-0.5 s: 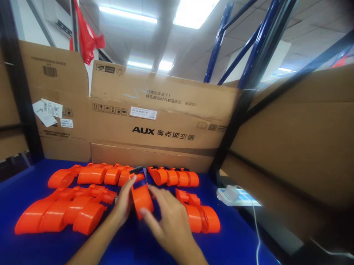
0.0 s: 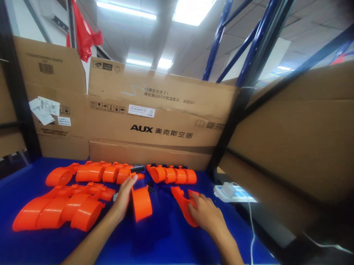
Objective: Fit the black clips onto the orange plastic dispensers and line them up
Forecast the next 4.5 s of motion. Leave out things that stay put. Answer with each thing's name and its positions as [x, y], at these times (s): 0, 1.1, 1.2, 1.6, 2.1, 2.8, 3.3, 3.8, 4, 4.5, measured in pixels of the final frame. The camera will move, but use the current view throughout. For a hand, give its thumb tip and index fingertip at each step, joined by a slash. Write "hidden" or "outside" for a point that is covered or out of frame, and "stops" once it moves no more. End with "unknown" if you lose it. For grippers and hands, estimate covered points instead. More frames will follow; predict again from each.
orange plastic tape dispenser: [142, 200] [139, 210] [138, 209] [140, 207] [141, 208] [139, 207] [136, 211] [127, 205] [129, 208] [138, 213]
black clip: [138, 169] [144, 174] [143, 174] [140, 173] [143, 174] [142, 173] [141, 173] [134, 168] [136, 169] [143, 177]
left hand: [136, 176]/[139, 175] [140, 180]/[143, 177] [139, 179]/[140, 175] [139, 177]/[141, 175] [140, 178]/[140, 175] [140, 179]/[142, 173] [136, 177]/[140, 176] [129, 172]/[130, 179] [131, 173]/[130, 182] [140, 180]/[141, 180]
right hand: [191, 201]/[190, 194] [170, 185]/[169, 176] [156, 184]/[155, 174] [147, 183]/[149, 188] [149, 183]/[144, 184] [149, 183]/[144, 186] [149, 184]/[146, 183] [155, 182]/[154, 183] [153, 187]/[152, 189] [148, 185]/[149, 173]

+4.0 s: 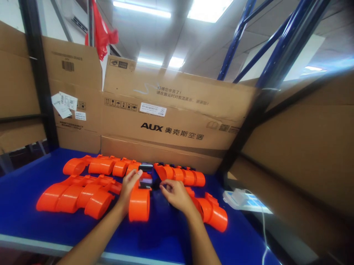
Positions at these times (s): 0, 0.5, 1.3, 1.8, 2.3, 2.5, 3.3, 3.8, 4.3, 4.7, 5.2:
orange plastic tape dispenser: [139, 202] [148, 209] [147, 214] [147, 211] [149, 211] [149, 212] [149, 216] [145, 213] [146, 214] [146, 215] [136, 208]
black clip: [146, 166] [153, 174] [149, 178] [148, 175] [147, 175] [148, 175] [149, 179] [148, 177] [149, 178] [150, 179] [155, 178]
left hand: [141, 170]/[139, 178] [150, 177]/[150, 177] [151, 178]/[151, 183] [149, 175]/[150, 180] [152, 178]/[152, 180] [152, 178]/[152, 181] [151, 178]/[150, 186] [148, 175]/[150, 181] [150, 177]/[150, 182] [151, 177]/[152, 182] [144, 172]/[145, 179]
right hand: [162, 186]/[160, 187] [157, 183]/[158, 171] [157, 186]/[154, 175] [157, 186]/[154, 173] [159, 186]/[155, 173] [158, 187]/[154, 174] [158, 186]/[155, 181] [175, 176]/[173, 175] [177, 181]/[173, 179] [168, 179]/[165, 176] [159, 182]/[157, 174]

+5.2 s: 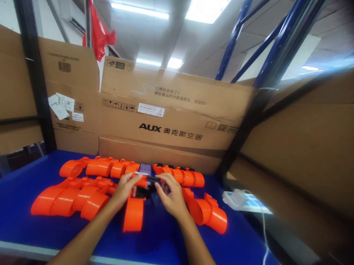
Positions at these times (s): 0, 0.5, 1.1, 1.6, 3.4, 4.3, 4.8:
orange plastic tape dispenser: [134, 211] [130, 208] [131, 208] [139, 210] [120, 203] [145, 189] [148, 189]
left hand: [142, 173]/[143, 180] [136, 170]/[141, 181] [138, 172]/[142, 181] [148, 180]/[149, 177] [122, 169]/[127, 187] [141, 178]/[145, 168] [147, 182]/[140, 165]
right hand: [158, 183]/[155, 175] [155, 184]/[154, 181] [151, 177]/[148, 174] [152, 176]/[151, 176] unknown

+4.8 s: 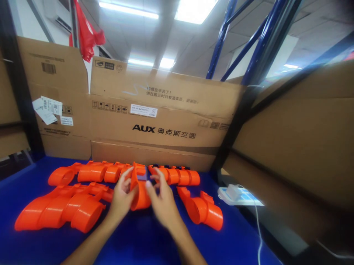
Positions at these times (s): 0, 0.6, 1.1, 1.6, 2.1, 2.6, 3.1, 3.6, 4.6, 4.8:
orange plastic tape dispenser: [141, 193] [228, 195] [225, 206] [229, 217] [229, 225] stops
orange plastic tape dispenser: [160, 173] [160, 173] [160, 173] [160, 173] [160, 173] [157, 173] [159, 168] [145, 183] [142, 206] [139, 205]
black clip: [154, 165] [154, 165] [154, 165] [154, 165] [154, 165] [154, 165] [158, 158] [145, 164] [145, 171] [145, 171]
left hand: [141, 185]/[134, 167] [143, 188]/[143, 180] [145, 190]/[146, 188] [144, 189]/[146, 188] [144, 189]/[147, 188] [143, 186]/[145, 187] [142, 184]/[144, 185] [135, 178]/[139, 171] [139, 179]/[143, 177] [141, 177]/[143, 174]
right hand: [148, 183]/[152, 169] [226, 191]/[232, 188] [223, 201]/[228, 206] [226, 205]/[231, 211] [181, 185]/[174, 169] [162, 181]/[157, 169] [164, 178]/[161, 164] [146, 197]/[145, 172] [153, 178]/[151, 181] [152, 178]/[151, 181]

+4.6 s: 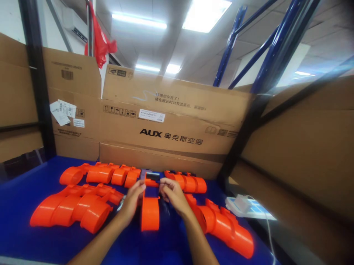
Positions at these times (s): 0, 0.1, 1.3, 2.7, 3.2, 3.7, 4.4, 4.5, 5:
orange plastic tape dispenser: [150, 211] [146, 209] [149, 211] [130, 194] [136, 202] [147, 211] [148, 218] [147, 218] [150, 215]
black clip: [153, 175] [153, 175] [152, 177] [132, 163] [139, 166] [151, 177] [150, 181] [150, 181] [146, 180]
left hand: [146, 184]/[150, 181] [149, 181]/[150, 178] [151, 181]/[152, 178] [124, 166]/[129, 176] [133, 169]/[135, 176] [150, 178]/[150, 179] [153, 181]/[152, 182] [153, 181]/[151, 182] [151, 179]/[151, 179]
right hand: [160, 183]/[158, 186] [160, 183]/[158, 186] [159, 191]/[161, 197] [153, 191]/[150, 184] [149, 189]/[145, 184] [155, 187]/[157, 174] [158, 190]/[156, 175] [157, 190]/[156, 175] [158, 191]/[153, 177]

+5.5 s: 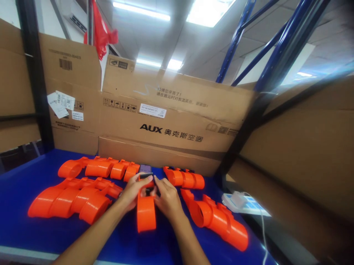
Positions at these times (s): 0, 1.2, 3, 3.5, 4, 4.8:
orange plastic tape dispenser: [146, 211] [146, 214] hidden [128, 197] [136, 203] [150, 215]
black clip: [146, 177] [150, 178] [164, 178] [146, 192] hidden hidden
right hand: [156, 187]/[152, 174] [171, 178]/[166, 177] [164, 181]/[164, 174] [145, 195]/[143, 191] [158, 180]/[155, 178] [159, 177]/[158, 177]

